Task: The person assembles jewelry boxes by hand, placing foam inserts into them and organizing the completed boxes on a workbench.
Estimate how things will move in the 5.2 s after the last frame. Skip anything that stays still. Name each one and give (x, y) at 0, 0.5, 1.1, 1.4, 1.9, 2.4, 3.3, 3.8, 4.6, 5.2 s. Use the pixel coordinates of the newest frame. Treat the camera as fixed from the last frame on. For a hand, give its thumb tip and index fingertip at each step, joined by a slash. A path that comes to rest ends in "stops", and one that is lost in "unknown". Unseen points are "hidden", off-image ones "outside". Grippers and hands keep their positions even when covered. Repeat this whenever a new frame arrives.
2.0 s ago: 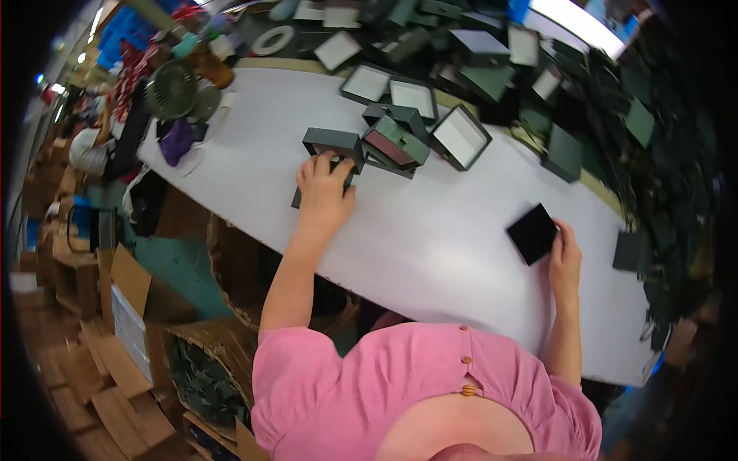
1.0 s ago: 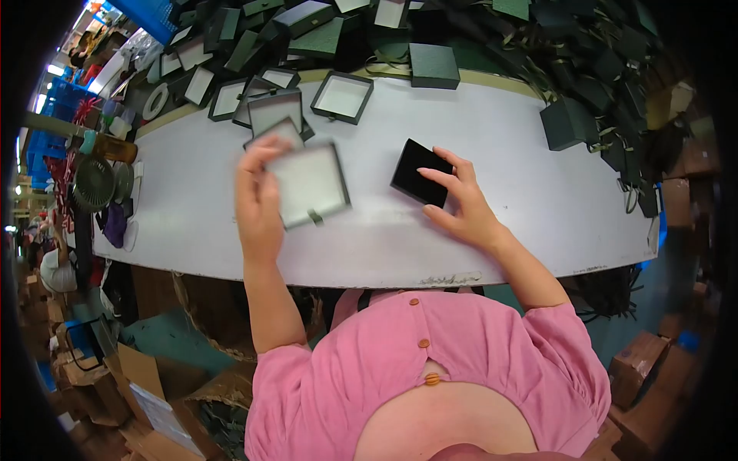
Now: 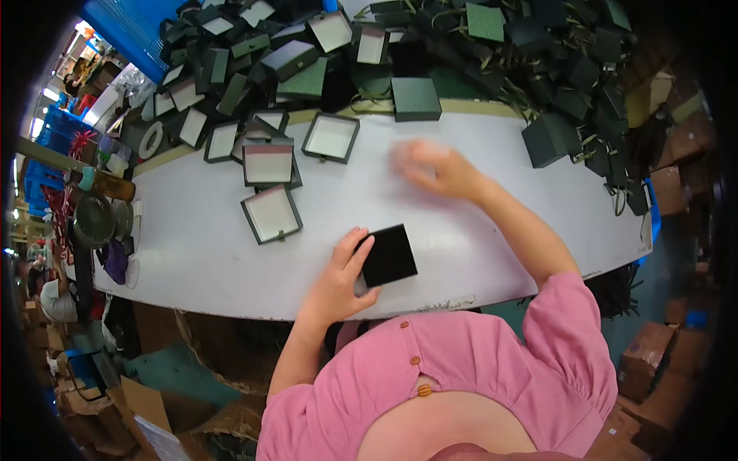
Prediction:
white-lined green box tray: (386, 257) (367, 256) (334, 256) (343, 241) (373, 239) (372, 288) hidden hidden hidden hidden
black foam insert: (387, 255) (368, 253) (335, 255) (343, 238) (374, 237) (374, 286) hidden hidden hidden hidden
green box sleeve with ribbon handles: (415, 98) (426, 182) (426, 219) (437, 209) (430, 250) (421, 283) (215, 298) (221, 294) stops
white-lined green box tray: (271, 214) (271, 214) (271, 214) (271, 214) (271, 214) (271, 214) (271, 214) (297, 218) (378, 252) (387, 246)
black foam insert: hidden hidden hidden hidden hidden hidden hidden (407, 54) (400, 230) (386, 244)
left hand: (376, 289)/(373, 240) (374, 281)/(370, 234) (345, 280)/(326, 238) (353, 265)/(321, 220) (376, 264)/(356, 214) (379, 319)/(379, 258) (276, 279)/(233, 241) (314, 240)/(289, 205) (381, 276)/(350, 216) (388, 275)/(404, 253)
right hand: (409, 183)/(393, 166) (429, 213)/(413, 155) (408, 195)/(399, 182) (452, 208)/(440, 193) (445, 209)/(429, 206) (433, 242)/(419, 238) (420, 80)/(400, 46) (421, 65)/(413, 45) (433, 222)/(415, 199) (511, 141)/(527, 111)

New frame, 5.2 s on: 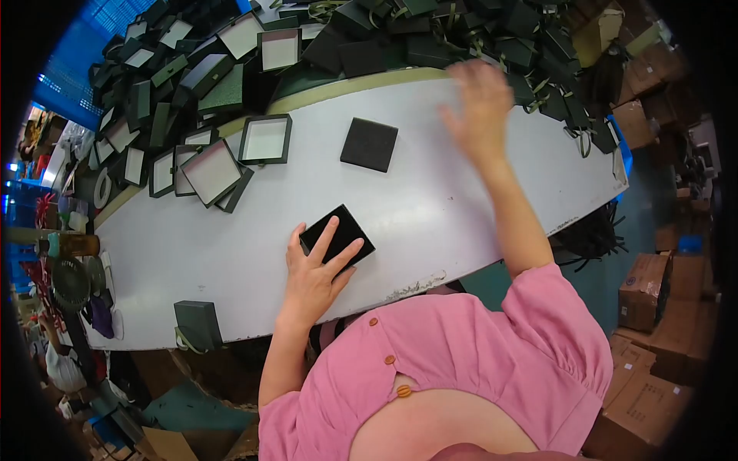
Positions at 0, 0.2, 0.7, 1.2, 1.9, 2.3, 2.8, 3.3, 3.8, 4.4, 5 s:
white-lined green box tray: (338, 241) (336, 241) (260, 261) (279, 259) (319, 260) hidden hidden hidden hidden hidden hidden
black foam insert: (338, 239) (336, 238) (261, 258) (281, 258) (324, 256) hidden hidden hidden hidden hidden hidden
green box sleeve with ribbon handles: (481, 97) (475, 98) (381, 243) (382, 235) (377, 233) (331, 260) (207, 275) stops
white-lined green box tray: (212, 172) (212, 172) (212, 172) (212, 172) (212, 172) (212, 172) (208, 175) (318, 250) (353, 243) (345, 241) (317, 250)
black foam insert: (369, 144) (369, 144) (369, 144) (369, 144) (369, 144) (369, 144) (347, 163) (375, 211) (354, 242) (342, 239) (318, 247)
green box sleeve with ribbon handles: hidden hidden (480, 74) (480, 74) (480, 74) (480, 74) (480, 74) (480, 74) (480, 74) (462, 80) (368, 193)
left hand: (348, 269)/(357, 244) (347, 271)/(356, 245) (283, 276)/(249, 246) (307, 280)/(263, 246) (342, 284)/(319, 242) (357, 290)/(306, 239) (201, 209)/(201, 180) (332, 270)/(321, 259) (368, 260)/(326, 212) (357, 273)/(364, 244) (334, 281)/(340, 257)
right hand: (449, 102)/(459, 66) (480, 112)/(495, 84) (377, 259)/(363, 227) (388, 240)/(365, 235) (400, 223)/(381, 216) (339, 272)/(311, 251) (359, 186)/(345, 161) (381, 168)/(373, 176) (348, 218)/(353, 213) (462, 100)/(468, 64) (376, 232)/(354, 177)

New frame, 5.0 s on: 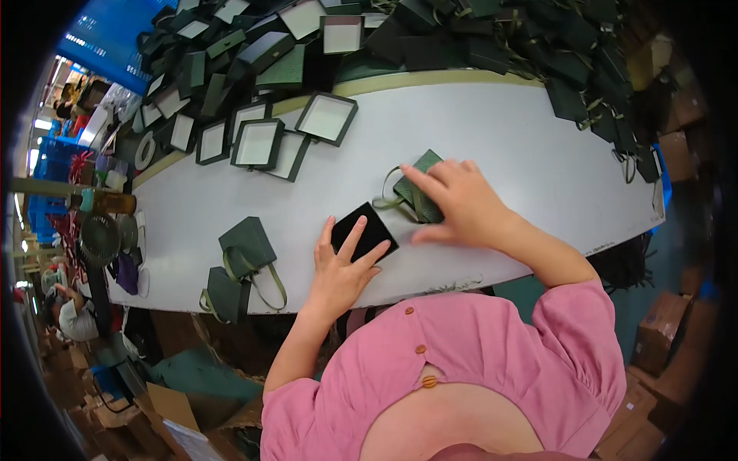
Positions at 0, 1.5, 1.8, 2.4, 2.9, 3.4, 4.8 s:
white-lined green box tray: (363, 236) (305, 245) (335, 225) (364, 227) hidden hidden hidden
black foam insert: (363, 234) (302, 246) (331, 225) (360, 227) hidden hidden hidden
green box sleeve with ribbon handles: (422, 188) (409, 186) (401, 177) (405, 195) (328, 208) (240, 268) (240, 268)
white-lined green box tray: (257, 143) (257, 143) (257, 143) (257, 143) (257, 143) (257, 143) (386, 229)
black foam insert: hidden hidden hidden hidden (412, 52) (403, 57) (398, 209)
left hand: (374, 269)/(384, 247) (330, 263)/(306, 258) (357, 245)/(329, 227) (379, 251)/(350, 207) (340, 237)/(324, 193) (274, 186)/(239, 164) (397, 250)/(350, 187)
right hand: (424, 227)/(410, 170) (372, 179)/(364, 174) (414, 158)/(399, 150) (420, 160)/(403, 155) (372, 155)/(349, 126) (413, 70)/(410, 50) (396, 199)/(382, 186)

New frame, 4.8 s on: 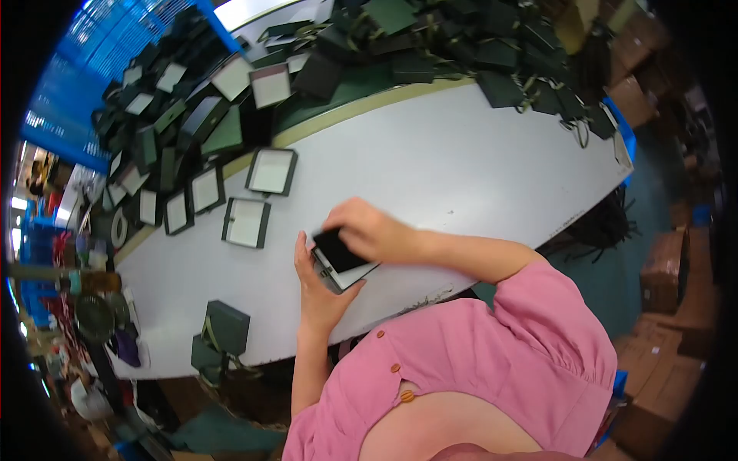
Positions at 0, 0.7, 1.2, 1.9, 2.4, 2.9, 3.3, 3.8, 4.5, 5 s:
white-lined green box tray: (345, 264) (336, 264) (306, 279) (301, 282) (332, 262) (293, 279) (308, 297) hidden hidden hidden
black foam insert: (340, 248) (334, 262) (297, 282) (288, 298) (320, 276) (273, 292) (291, 307) hidden hidden hidden
green box sleeve with ribbon handles: (499, 89) (428, 140) (395, 256) (409, 251) (391, 259) (360, 264) (362, 262) (284, 272) (228, 325) (228, 325)
white-lined green box tray: (247, 222) (247, 222) (247, 222) (247, 222) (247, 222) (247, 222) (247, 222) (247, 222) (251, 226) (330, 288)
black foam insert: hidden hidden hidden hidden hidden hidden hidden hidden (347, 164) (357, 241)
black foam insert: hidden hidden hidden hidden hidden hidden hidden hidden (331, 141) (339, 214)
left hand: (362, 281)/(302, 234) (350, 291)/(352, 260) (329, 301)/(323, 273) (328, 297)/(295, 270) (352, 277)/(313, 247) (316, 294)/(271, 264) (334, 321)/(294, 275) (301, 299)/(269, 259) (273, 251)/(260, 243) (309, 295)/(311, 288)
right hand: (346, 235)/(329, 227) (447, 172)/(430, 120) (370, 239)/(373, 216) (427, 239)/(409, 226) (409, 288)/(384, 254) (396, 287)/(353, 271) (399, 286)/(354, 274) (313, 155)/(291, 120) (369, 167)/(346, 152) (379, 243)/(360, 231)

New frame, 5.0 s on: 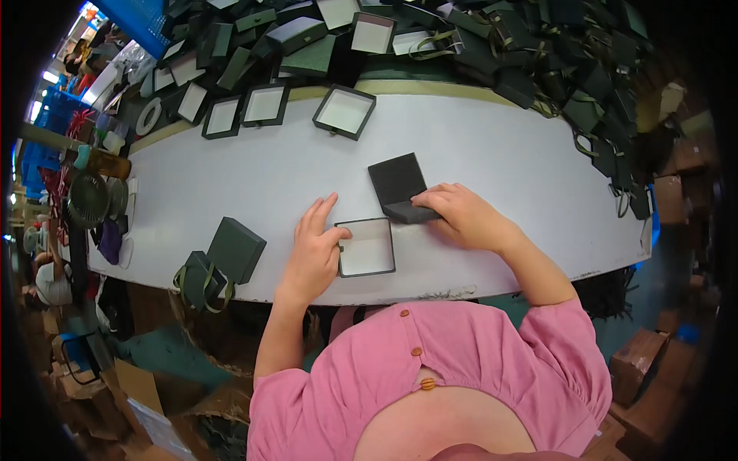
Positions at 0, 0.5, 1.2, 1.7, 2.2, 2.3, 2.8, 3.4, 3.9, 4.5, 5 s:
white-lined green box tray: (366, 247) (370, 250) (375, 257) (385, 236) (367, 236) (352, 232) (338, 235) (340, 236) (330, 233) (361, 275) hidden
black foam insert: (412, 211) (445, 177) (381, 245) (385, 234) (367, 234) (352, 230) (338, 233) (338, 235) (328, 233) (359, 273) hidden
green box sleeve with ribbon handles: hidden hidden hidden (518, 81) (465, 164) (442, 230) (434, 258) (440, 254) (425, 242) (416, 247) (308, 241)
black foam insert: (397, 179) (379, 149) (306, 183) stops
left hand: (339, 247)/(344, 240) (383, 270)/(349, 215) (371, 285)/(357, 220) (384, 267)/(407, 247) (369, 268)/(387, 249) (357, 264)/(372, 244) (350, 265)/(360, 244) (360, 260)/(328, 216) (352, 263)/(315, 208) (377, 308)/(364, 231) (314, 273)/(312, 229)
right hand: (431, 221)/(419, 203) (457, 198)/(448, 173) (377, 228)/(374, 219) (494, 84)/(515, 55) (479, 202)/(463, 167) (467, 259)/(446, 253) (408, 242)/(414, 225) (444, 279)/(436, 260) (444, 268)/(438, 249) (435, 279)/(423, 252) (353, 186)/(330, 156)

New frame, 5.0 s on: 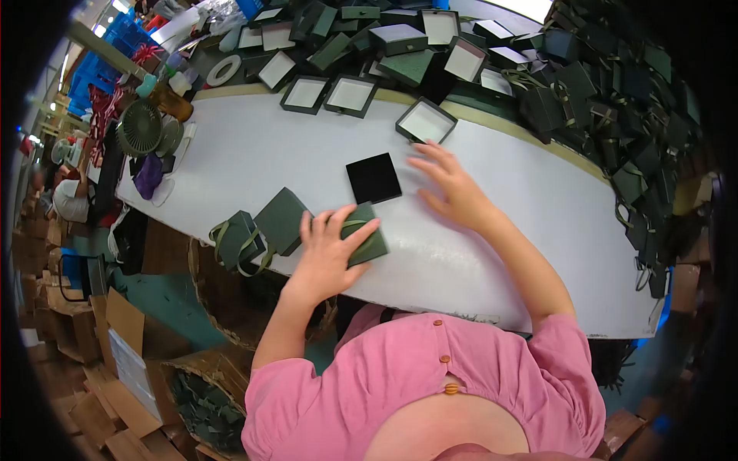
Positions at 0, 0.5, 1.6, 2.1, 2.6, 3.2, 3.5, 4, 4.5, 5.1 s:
green box sleeve with ribbon handles: (362, 234) (291, 225) (291, 225) (291, 225) (291, 225) (291, 225) (291, 225) (291, 225) (291, 225) hidden
white-lined green box tray: (426, 122) (423, 127) (439, 238) (440, 238) (388, 218) (379, 219) (364, 216) (429, 221) hidden hidden
black foam insert: (374, 179) (440, 119) (439, 235) (441, 234) (389, 215) (379, 217) (363, 215) (429, 218) hidden hidden
green box sleeve with ribbon handles: hidden hidden hidden (603, 216) (460, 207) (457, 207) (452, 213) (472, 216) (400, 234) hidden
left hand: (360, 266)/(374, 224) (391, 207)/(369, 158) (424, 271)/(451, 252) (433, 271)/(453, 249) (388, 250)/(399, 220) (381, 247)/(389, 216) (376, 244)/(359, 200) (428, 248)/(442, 205) (395, 228)/(384, 176) (202, 285)/(184, 274)
right hand: (421, 195)/(410, 162) (438, 127)/(435, 102) (617, 161)/(637, 162) (556, 200)/(561, 183) (471, 267)/(460, 241) (457, 236)/(434, 229) (440, 180)/(434, 172) (495, 187)/(474, 186) (410, 254)/(399, 212) (305, 288)/(279, 269)

